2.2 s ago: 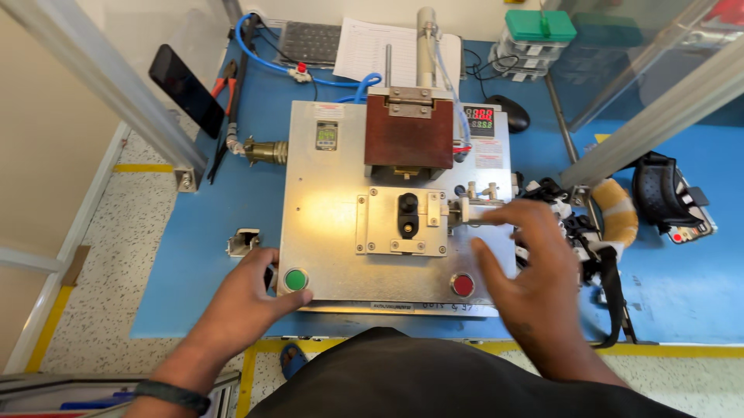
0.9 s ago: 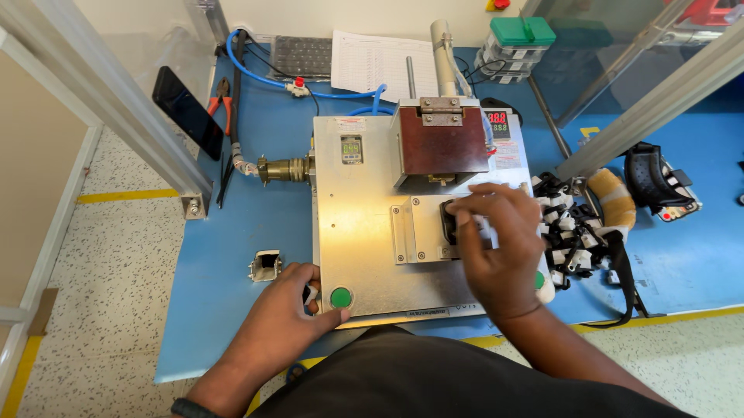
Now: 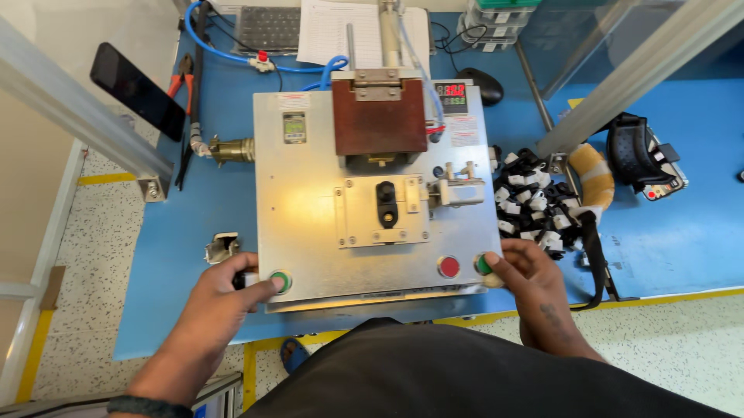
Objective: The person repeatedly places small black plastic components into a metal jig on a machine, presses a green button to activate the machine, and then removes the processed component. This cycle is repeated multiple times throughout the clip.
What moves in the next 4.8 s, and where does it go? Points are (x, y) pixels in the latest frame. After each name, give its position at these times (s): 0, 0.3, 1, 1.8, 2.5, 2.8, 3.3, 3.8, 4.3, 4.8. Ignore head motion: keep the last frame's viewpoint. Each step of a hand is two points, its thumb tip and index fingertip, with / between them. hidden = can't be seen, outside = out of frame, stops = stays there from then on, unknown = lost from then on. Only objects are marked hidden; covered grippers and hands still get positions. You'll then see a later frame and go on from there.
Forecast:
bunch of black and white plastic components: (244, 280) (238, 280) (296, 232) (197, 235) (247, 274) (243, 274) (201, 218) outside outside (241, 281)
small black plastic component: (386, 204) (386, 204) (386, 204) (230, 226) hidden hidden hidden hidden hidden hidden
small black plastic component: hidden hidden (506, 181) (396, 206) (388, 205) stops
left hand: (283, 283)/(278, 273) (274, 284)/(269, 279) (337, 226)/(315, 207) (231, 214)/(229, 208) (286, 280)/(277, 271) (282, 279)/(271, 272) (252, 207)/(222, 188) (126, 92)/outside (110, 89)/(1, 27) (268, 271)/(268, 267)
right hand: (486, 254)/(491, 245) (477, 261)/(479, 252) (502, 191)/(488, 176) (379, 192)/(389, 183) (479, 235)/(506, 216) (483, 261)/(486, 252) (388, 218)/(387, 195) (394, 198)/(387, 196) (396, 190)/(388, 187) (413, 233)/(409, 218)

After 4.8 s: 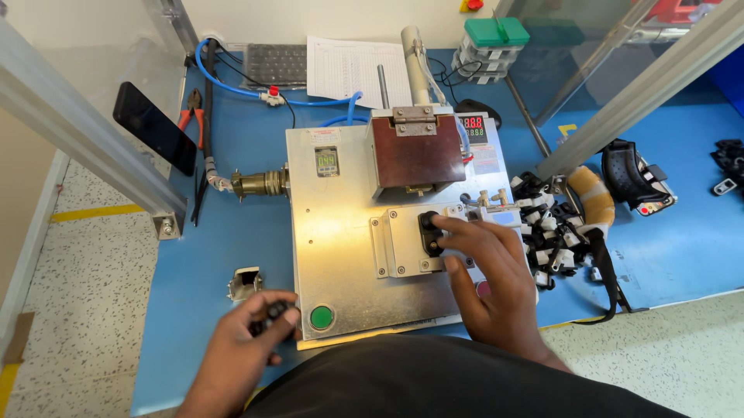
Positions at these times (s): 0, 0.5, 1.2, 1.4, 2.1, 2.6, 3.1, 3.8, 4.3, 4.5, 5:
bunch of black and white plastic components: (270, 317) (276, 318) (277, 319) (276, 319) (260, 318) (269, 309) (402, 231) (240, 298) (240, 323) (259, 332) (263, 324)
small black plastic component: (430, 233) (432, 234) (429, 233) (429, 233) (429, 233) (429, 233) (429, 230) (269, 288) (269, 308) hidden hidden
small black plastic component: hidden hidden hidden hidden hidden hidden (546, 189) (434, 237) (434, 228) (441, 232) (441, 232)
left hand: (299, 305)/(294, 300) (322, 313)/(307, 311) (322, 315)/(309, 311) (322, 316)/(306, 312) (303, 319)/(284, 311) (310, 305)/(287, 295) (434, 235)/(415, 208) (263, 280)/(260, 271) (268, 306)/(261, 296) (292, 322)/(280, 315) (305, 327)/(289, 316)
right hand: (456, 259)/(453, 245) (464, 270)/(467, 248) (449, 249)/(447, 241) (489, 276)/(502, 255) (501, 282)/(498, 275) (509, 247)/(502, 241) (548, 184)/(546, 173) (434, 248)/(433, 230) (439, 262)/(440, 227) (473, 288)/(477, 257) (488, 315)/(484, 294)

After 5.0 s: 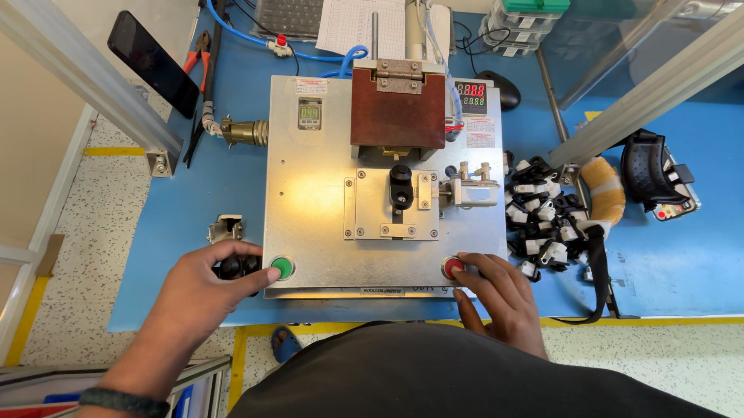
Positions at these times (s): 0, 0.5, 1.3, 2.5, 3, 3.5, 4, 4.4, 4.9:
bunch of black and white plastic components: (236, 266) (239, 265) (244, 264) (236, 265) (239, 265) (219, 253) (207, 231) (235, 215) (246, 253)
small black plastic component: (401, 187) (401, 187) (400, 198) (397, 200) (397, 200) (412, 192) (413, 200) (405, 198) (402, 198)
left hand: (275, 275)/(265, 263) (283, 271)/(267, 267) (284, 270)/(266, 265) (280, 271)/(267, 266) (280, 270)/(269, 264) (237, 247)/(232, 235) (223, 216)/(219, 209) (259, 220)/(265, 210) (278, 258)/(272, 247)
right hand: (457, 293)/(455, 270) (448, 264)/(450, 239) (411, 231)/(404, 206) (495, 268)/(511, 260) (489, 256)/(501, 249) (382, 194)/(381, 179) (400, 211)/(402, 193) (400, 197)/(395, 188) (400, 197)/(390, 188)

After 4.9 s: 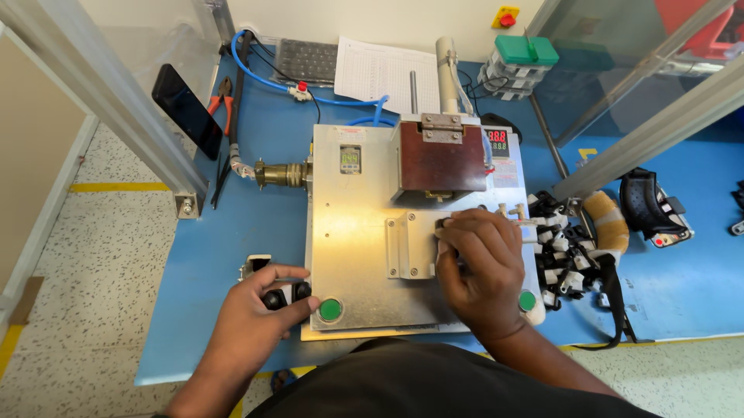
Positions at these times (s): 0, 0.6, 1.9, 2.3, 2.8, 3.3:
bunch of black and white plastic components: (285, 295) (279, 291) (278, 289) (409, 231) (430, 197) (255, 307)
small black plastic component: (446, 238) (443, 239) (443, 239) (442, 238) (454, 199) (297, 308)
small black plastic component: hidden hidden (536, 229) (556, 199) (480, 200) (445, 234)
left hand: (317, 298)/(308, 287) (323, 306)/(294, 302) (320, 290)/(295, 280) (434, 243)/(421, 219) (457, 216)/(445, 201) (295, 304)/(288, 287)
right hand: (451, 238)/(444, 231) (520, 294)/(519, 284) (531, 244)/(531, 232) (564, 201)/(569, 192) (489, 213)/(489, 196) (447, 285)/(445, 243)

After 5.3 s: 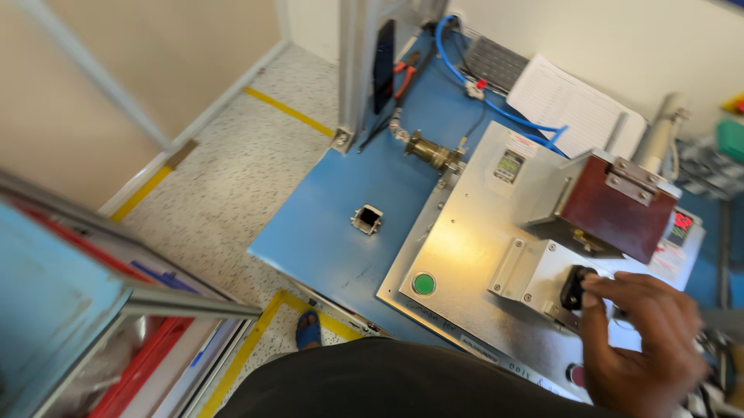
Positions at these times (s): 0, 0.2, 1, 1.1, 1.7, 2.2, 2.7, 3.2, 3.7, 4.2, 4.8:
small black plastic component: (575, 288) (578, 290) (572, 289) (573, 289) (565, 284) (565, 284) (565, 282) (510, 198) (351, 252) (379, 257) (382, 264)
small black plastic component: hidden hidden hidden hidden hidden hidden (684, 353) (575, 293) (568, 285) (559, 282) (559, 282)
right hand: (592, 291)/(589, 289) (601, 292)/(594, 287) (607, 286)/(597, 277) (608, 286)/(599, 277) (601, 391)/(594, 385) (634, 351)/(647, 354) (699, 362)/(696, 342) (581, 296)/(592, 276) (568, 289)/(592, 260) (598, 398)/(601, 388) (609, 328)/(641, 310)

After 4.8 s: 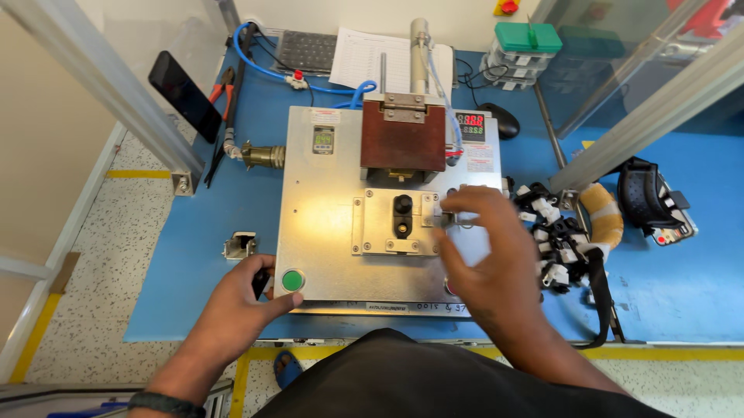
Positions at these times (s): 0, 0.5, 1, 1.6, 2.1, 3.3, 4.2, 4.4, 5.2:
small black plastic component: (260, 281) (225, 293) (249, 266) (250, 266) (264, 277) (378, 212) (248, 279) (253, 274) (216, 263)
small black plastic component: (402, 216) (410, 216) (419, 217) (422, 219) (407, 223) (384, 214) (281, 284) (281, 272) (239, 248)
small black plastic component: hidden hidden hidden hidden hidden (538, 199) (405, 217) stops
left hand: (304, 296)/(288, 270) (246, 286)/(255, 270) (265, 258)/(271, 251) (267, 255)/(278, 253) (296, 284)/(294, 279) (412, 213)/(397, 191) (279, 272)/(274, 268) (293, 282)/(283, 267) (254, 250)/(249, 236)
right hand: (441, 236)/(452, 208) (409, 221)/(404, 215) (421, 198)/(414, 195) (414, 236)/(412, 214) (489, 293)/(499, 278) (549, 204)/(542, 193) (402, 214)/(407, 195) (439, 232)/(464, 198) (465, 239)/(475, 213)

